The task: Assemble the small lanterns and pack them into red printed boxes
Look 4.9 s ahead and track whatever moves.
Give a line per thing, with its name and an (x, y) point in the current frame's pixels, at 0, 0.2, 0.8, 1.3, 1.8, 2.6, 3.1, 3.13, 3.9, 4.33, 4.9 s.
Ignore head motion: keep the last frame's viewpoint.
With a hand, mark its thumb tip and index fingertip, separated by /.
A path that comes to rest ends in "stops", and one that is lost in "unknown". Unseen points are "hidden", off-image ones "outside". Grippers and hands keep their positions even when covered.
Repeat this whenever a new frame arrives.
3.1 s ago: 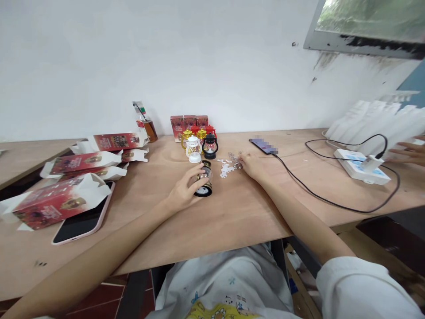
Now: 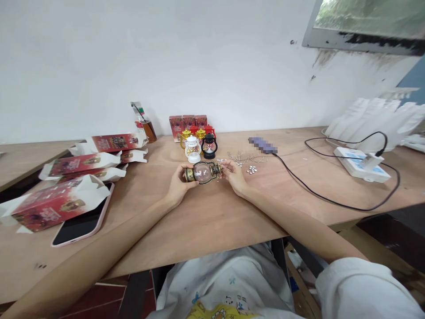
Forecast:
right hand: (219, 166)/(222, 165) (219, 165)/(222, 166) (222, 163)/(224, 164) (223, 162)/(226, 163) (221, 164)/(223, 164) (223, 164)/(220, 164) (222, 169)/(219, 168) (222, 169)/(219, 168) (230, 158)/(232, 156) (204, 188)/(203, 191) (204, 187)/(203, 190)

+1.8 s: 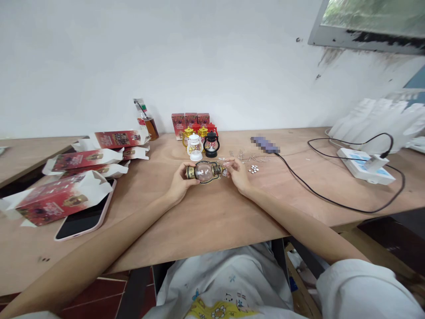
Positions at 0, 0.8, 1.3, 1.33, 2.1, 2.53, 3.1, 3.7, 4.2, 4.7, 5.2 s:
bronze lantern: (204, 172) (202, 172) (202, 172) (202, 172) (204, 170) (203, 174) (207, 175) (212, 165) stops
red printed box: (59, 198) (59, 198) (59, 198) (59, 198) (59, 198) (59, 198) (59, 198) (59, 198) (55, 199) (132, 166) (180, 168)
right hand: (224, 163)/(225, 162) (225, 162)/(222, 163) (224, 167)/(221, 166) (224, 167)/(221, 166) (233, 156)/(234, 154) (207, 186)/(205, 189) (206, 185)/(205, 188) (213, 177)/(211, 180) (214, 178)/(212, 184) (210, 187)/(199, 187) (205, 194)/(193, 184)

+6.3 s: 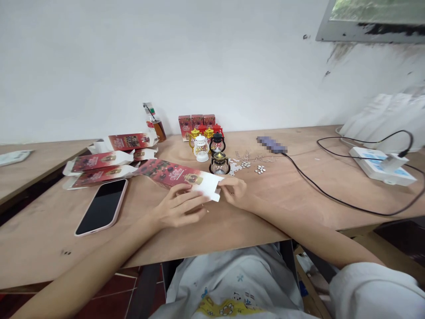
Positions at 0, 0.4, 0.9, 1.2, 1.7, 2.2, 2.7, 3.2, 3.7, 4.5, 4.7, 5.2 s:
red printed box: (178, 177) (186, 187) (187, 190) (193, 185) (193, 180) (194, 177) (187, 188) stops
left hand: (203, 206)/(206, 212) (200, 203)/(214, 195) (207, 212)/(205, 216) (204, 202)/(201, 202) (201, 196)/(196, 198) (204, 201)/(202, 204) (203, 197)/(205, 192) (204, 198)/(203, 180) (202, 198)/(200, 184) (205, 203)/(207, 191) stops
right hand: (222, 186)/(216, 186) (222, 186)/(216, 196) (223, 188)/(221, 200) (224, 193)/(214, 195) (217, 188)/(213, 182) (215, 183)/(221, 180) (213, 184)/(217, 180) (217, 186)/(217, 182) (216, 189)/(210, 185) (209, 195)/(214, 193) (208, 194)/(213, 193) (207, 195)/(210, 193)

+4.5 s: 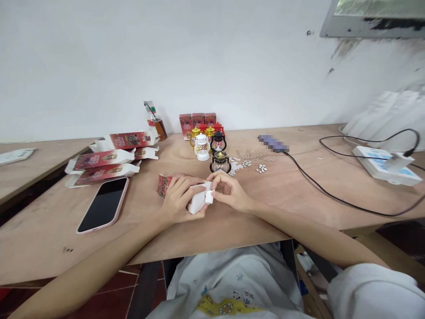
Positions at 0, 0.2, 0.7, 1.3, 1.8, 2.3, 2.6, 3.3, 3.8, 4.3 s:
bronze lantern: (220, 163) (220, 163) (220, 163) (220, 163) (220, 163) (220, 163) (220, 163) (222, 164) (243, 149) (229, 141)
red printed box: (186, 191) (185, 190) (185, 190) (185, 190) (186, 189) (191, 179) (191, 170) (199, 182) (202, 182) (216, 179)
left hand: (205, 202)/(207, 190) (205, 201)/(207, 190) (205, 201)/(207, 190) (205, 201)/(208, 190) (206, 203)/(209, 191) (210, 210)/(206, 190) (197, 188)/(175, 154) (205, 191)/(181, 161) (209, 192)/(187, 165) (221, 189)/(201, 162)
right hand: (210, 194)/(214, 192) (208, 193)/(214, 192) (207, 194)/(211, 192) (208, 193)/(213, 192) (206, 196)/(210, 188) (207, 201)/(206, 182) (207, 200)/(201, 201) (220, 170)/(221, 150) (252, 136)/(238, 137) (238, 136)/(246, 117)

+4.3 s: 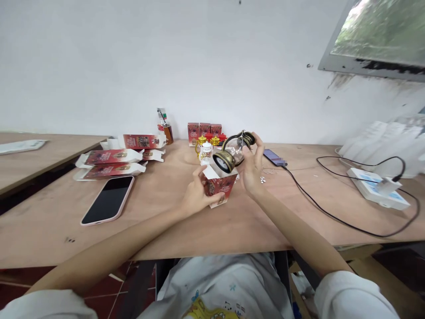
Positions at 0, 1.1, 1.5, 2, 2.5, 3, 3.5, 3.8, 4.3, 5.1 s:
bronze lantern: (234, 152) (219, 178) hidden hidden hidden hidden hidden hidden hidden hidden
red printed box: (218, 185) (218, 187) (217, 186) (217, 187) (223, 182) (241, 121) (225, 132) stops
white lantern: (207, 153) (207, 153) (207, 153) (207, 153) (207, 153) (207, 153) (207, 153) (207, 153) (199, 153) (213, 172)
left hand: (222, 195)/(205, 168) (220, 197)/(204, 164) (217, 196)/(214, 170) (217, 196)/(204, 161) (220, 206)/(217, 185) (223, 204)/(221, 186) unknown
right hand: (242, 147)/(250, 132) (235, 159)/(221, 150) (222, 171)/(220, 146) (224, 177)/(212, 173) (223, 189)/(215, 161) (238, 124)/(242, 110) (225, 133)/(226, 124) (227, 132)/(225, 123) (208, 151)/(199, 150) (241, 181)/(242, 177)

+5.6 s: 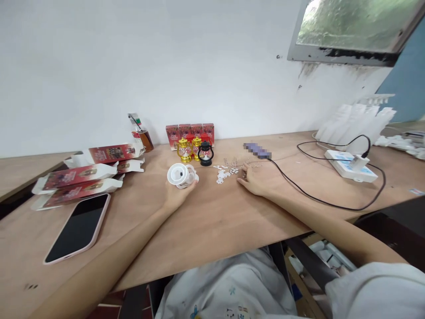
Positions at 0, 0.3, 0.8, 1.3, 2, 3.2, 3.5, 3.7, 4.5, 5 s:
white lantern: (181, 175) (185, 176) (186, 176) (189, 178) (193, 182) (193, 181) (196, 182) stops
left hand: (195, 179)/(189, 173) (197, 181)/(193, 175) (198, 182)/(194, 176) (198, 184)/(195, 174) (195, 185)/(198, 175) (193, 187)/(196, 176) (192, 187)/(194, 177) (194, 189)/(196, 178) (197, 189)/(198, 179) (194, 190)/(195, 179)

